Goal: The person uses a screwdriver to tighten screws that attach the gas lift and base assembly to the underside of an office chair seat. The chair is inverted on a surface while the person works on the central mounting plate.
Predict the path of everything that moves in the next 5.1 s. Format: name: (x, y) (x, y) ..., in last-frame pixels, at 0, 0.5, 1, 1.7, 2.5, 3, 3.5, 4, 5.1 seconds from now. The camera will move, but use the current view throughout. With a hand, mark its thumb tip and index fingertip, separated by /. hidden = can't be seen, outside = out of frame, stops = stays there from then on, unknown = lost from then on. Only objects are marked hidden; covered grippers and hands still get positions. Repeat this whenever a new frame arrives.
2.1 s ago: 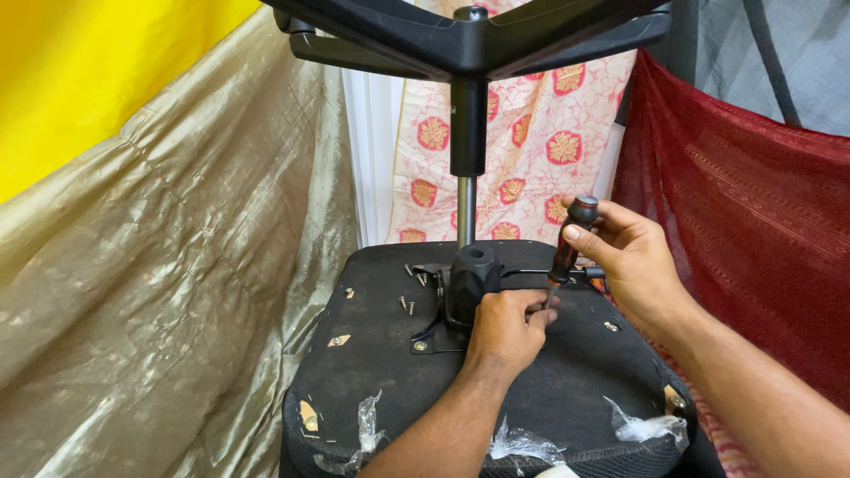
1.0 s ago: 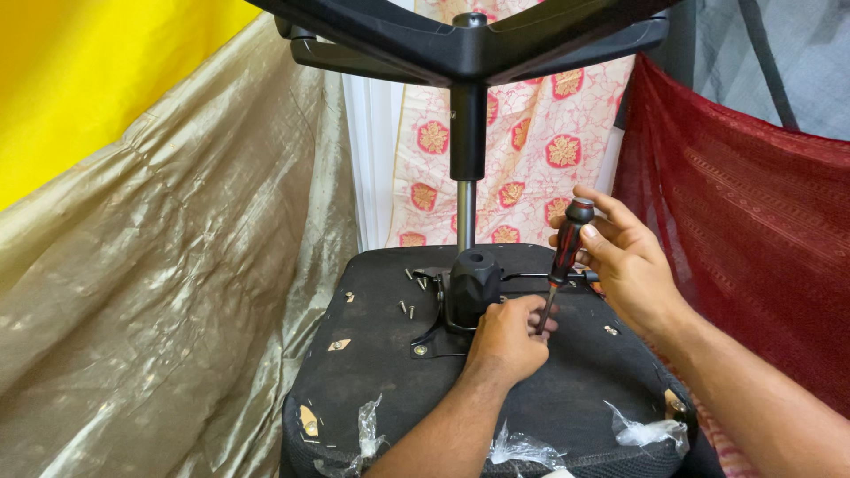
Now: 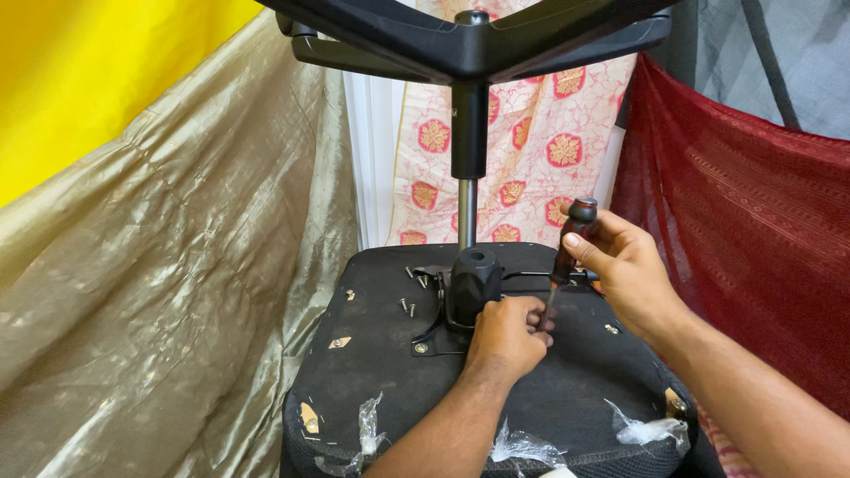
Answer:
right hand: (568, 241)/(563, 217) (578, 228)/(563, 214) (566, 241)/(563, 213) (583, 230)/(566, 212) (574, 235)/(564, 226) (588, 231)/(572, 211) (592, 229)/(581, 213) (582, 231)/(577, 215) (589, 230)/(583, 216)

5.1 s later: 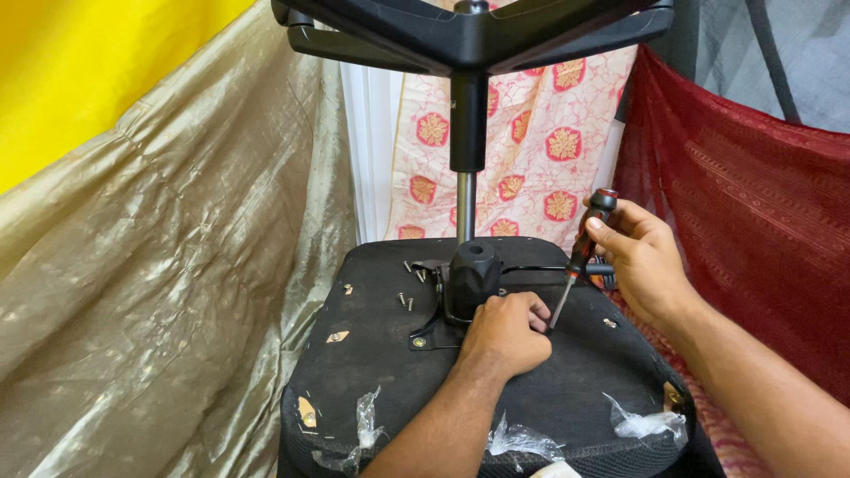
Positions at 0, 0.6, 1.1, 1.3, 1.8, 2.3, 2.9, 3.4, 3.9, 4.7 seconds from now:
black and red screwdriver: (580, 254) (579, 250) (575, 266) (575, 265) (576, 263) (676, 280) (619, 290) (621, 291) (608, 254) (461, 249)
black office chair: (473, 279) (473, 279) (473, 279) (473, 279) (485, 284) (491, 283) (486, 285) (488, 283) (494, 283) (489, 293)
left hand: (530, 335)/(544, 320) (528, 329)/(541, 317) (405, 288)/(420, 280) (339, 307)/(312, 295) (359, 325)/(327, 339) (351, 321)/(355, 348) (362, 351)/(342, 349) (362, 360)/(338, 344) (367, 337)/(343, 300) (447, 329)/(446, 322)
right hand: (591, 223)/(586, 209) (588, 222)/(583, 205) (583, 237)/(573, 218) (583, 237)/(570, 220) (582, 234)/(568, 220) (632, 242)/(645, 266) (601, 311)/(618, 305) (607, 309)/(624, 302) (571, 214)/(584, 244) (452, 217)/(453, 198)

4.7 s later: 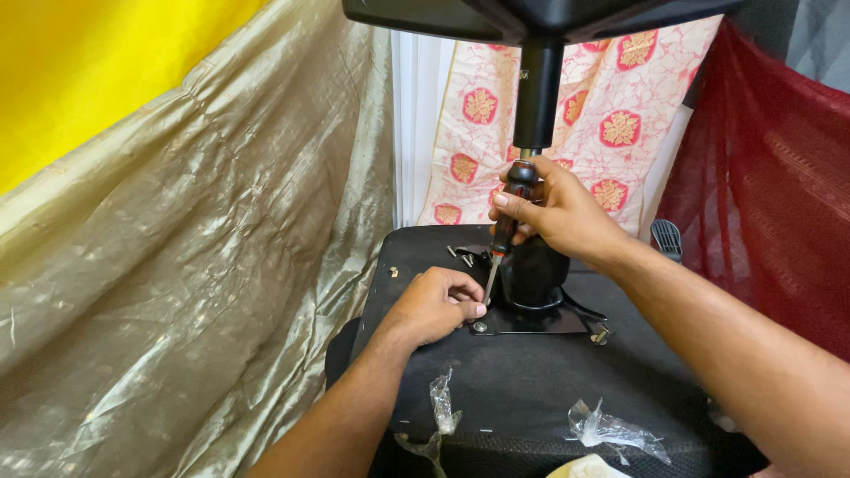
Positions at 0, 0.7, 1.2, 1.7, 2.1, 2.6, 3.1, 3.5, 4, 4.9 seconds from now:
black and red screwdriver: (505, 231) (495, 237) (493, 238) (483, 239) (482, 239) (485, 242) stops
left hand: (483, 311)/(482, 304) (477, 329)/(483, 316) (474, 330)/(480, 317) (474, 324)/(479, 317) (488, 315)/(489, 294) (488, 324)/(481, 297) (487, 334)/(480, 305) (484, 340)/(483, 308) (482, 327)/(485, 314) (486, 326)/(485, 321)
right hand: (499, 198)/(499, 180) (488, 191)/(485, 175) (484, 199)/(477, 172) (465, 198)/(456, 175) (464, 183)/(461, 186) (464, 195)/(466, 191) (470, 203)/(473, 198) (483, 203)/(482, 194) (466, 202)/(462, 184) (486, 195)/(473, 179)

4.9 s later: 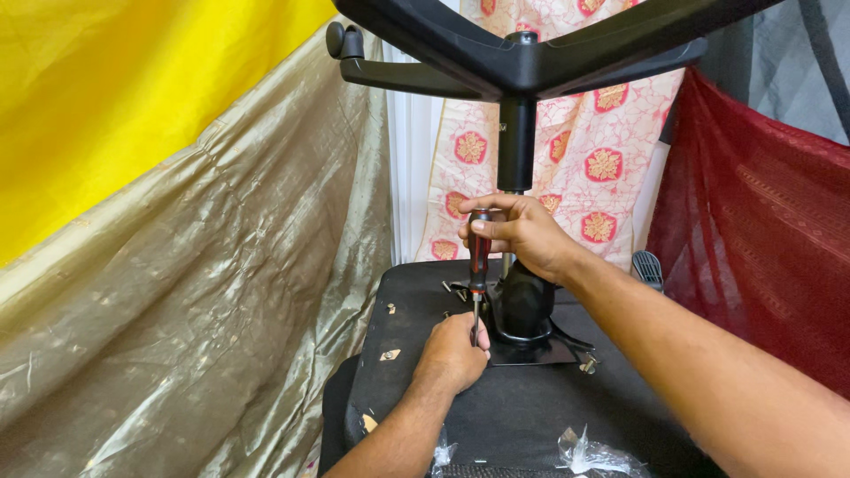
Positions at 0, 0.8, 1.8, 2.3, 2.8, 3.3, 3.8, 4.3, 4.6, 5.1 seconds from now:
left hand: (480, 350)/(480, 345) (475, 353)/(477, 346) (480, 351)/(479, 345) (480, 353)/(479, 345) (480, 352)/(479, 345) (477, 353)/(482, 351) (489, 344)/(481, 350) (482, 334)/(473, 343) (487, 329)/(472, 341) (480, 340)/(479, 342)
right hand: (474, 224)/(462, 210) (467, 236)/(456, 214) (479, 224)/(465, 205) (472, 224)/(463, 209) (472, 217)/(461, 211) (478, 222)/(459, 208) (479, 217)/(465, 203) (484, 205)/(463, 209) (472, 223)/(458, 207) (476, 221)/(463, 205)

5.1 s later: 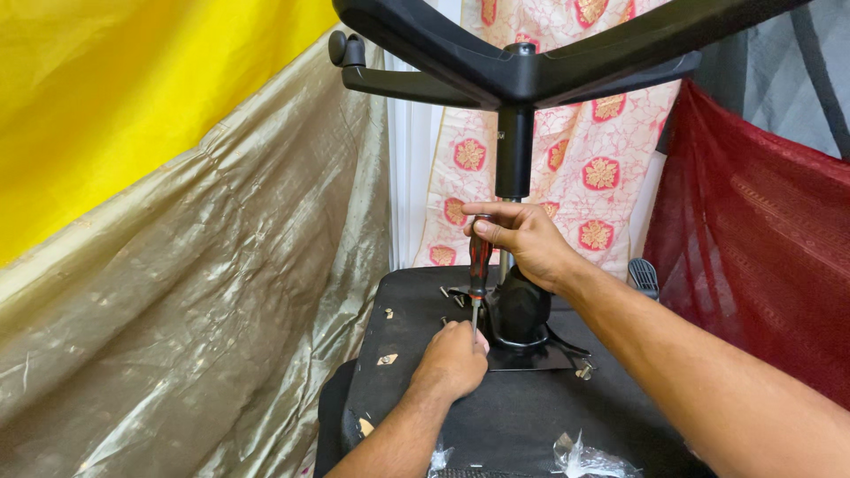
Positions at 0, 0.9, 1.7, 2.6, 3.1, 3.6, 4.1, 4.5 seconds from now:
left hand: (480, 345)/(480, 347) (481, 357)/(486, 347) (472, 364)/(478, 355) (478, 357)/(481, 353) (474, 358)/(479, 351) (481, 315)/(487, 309) (480, 314)/(483, 319) (482, 297)/(483, 287)
right hand: (478, 227)/(465, 210) (482, 218)/(458, 210) (477, 234)/(460, 214) (481, 228)/(462, 211) (471, 226)/(456, 212) (487, 217)/(461, 218) (463, 247)/(454, 221) (479, 239)/(458, 209)

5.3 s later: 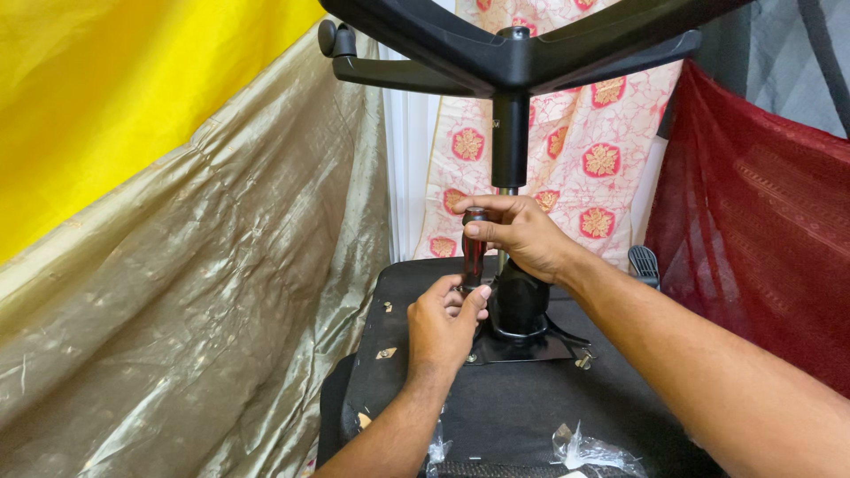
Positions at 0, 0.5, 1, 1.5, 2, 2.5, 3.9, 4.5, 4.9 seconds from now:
left hand: (484, 289)/(477, 282) (481, 289)/(467, 287) (479, 283)/(473, 277) (471, 277)/(486, 278) (482, 285)/(480, 276) (481, 285)/(482, 286) (484, 287)/(482, 281) (487, 282)/(474, 281) (473, 280)/(478, 286)
right hand: (470, 230)/(458, 212) (470, 226)/(451, 207) (459, 235)/(449, 214) (464, 228)/(454, 213) (454, 238)/(455, 228) (466, 240)/(452, 217) (466, 230)/(454, 215) stops

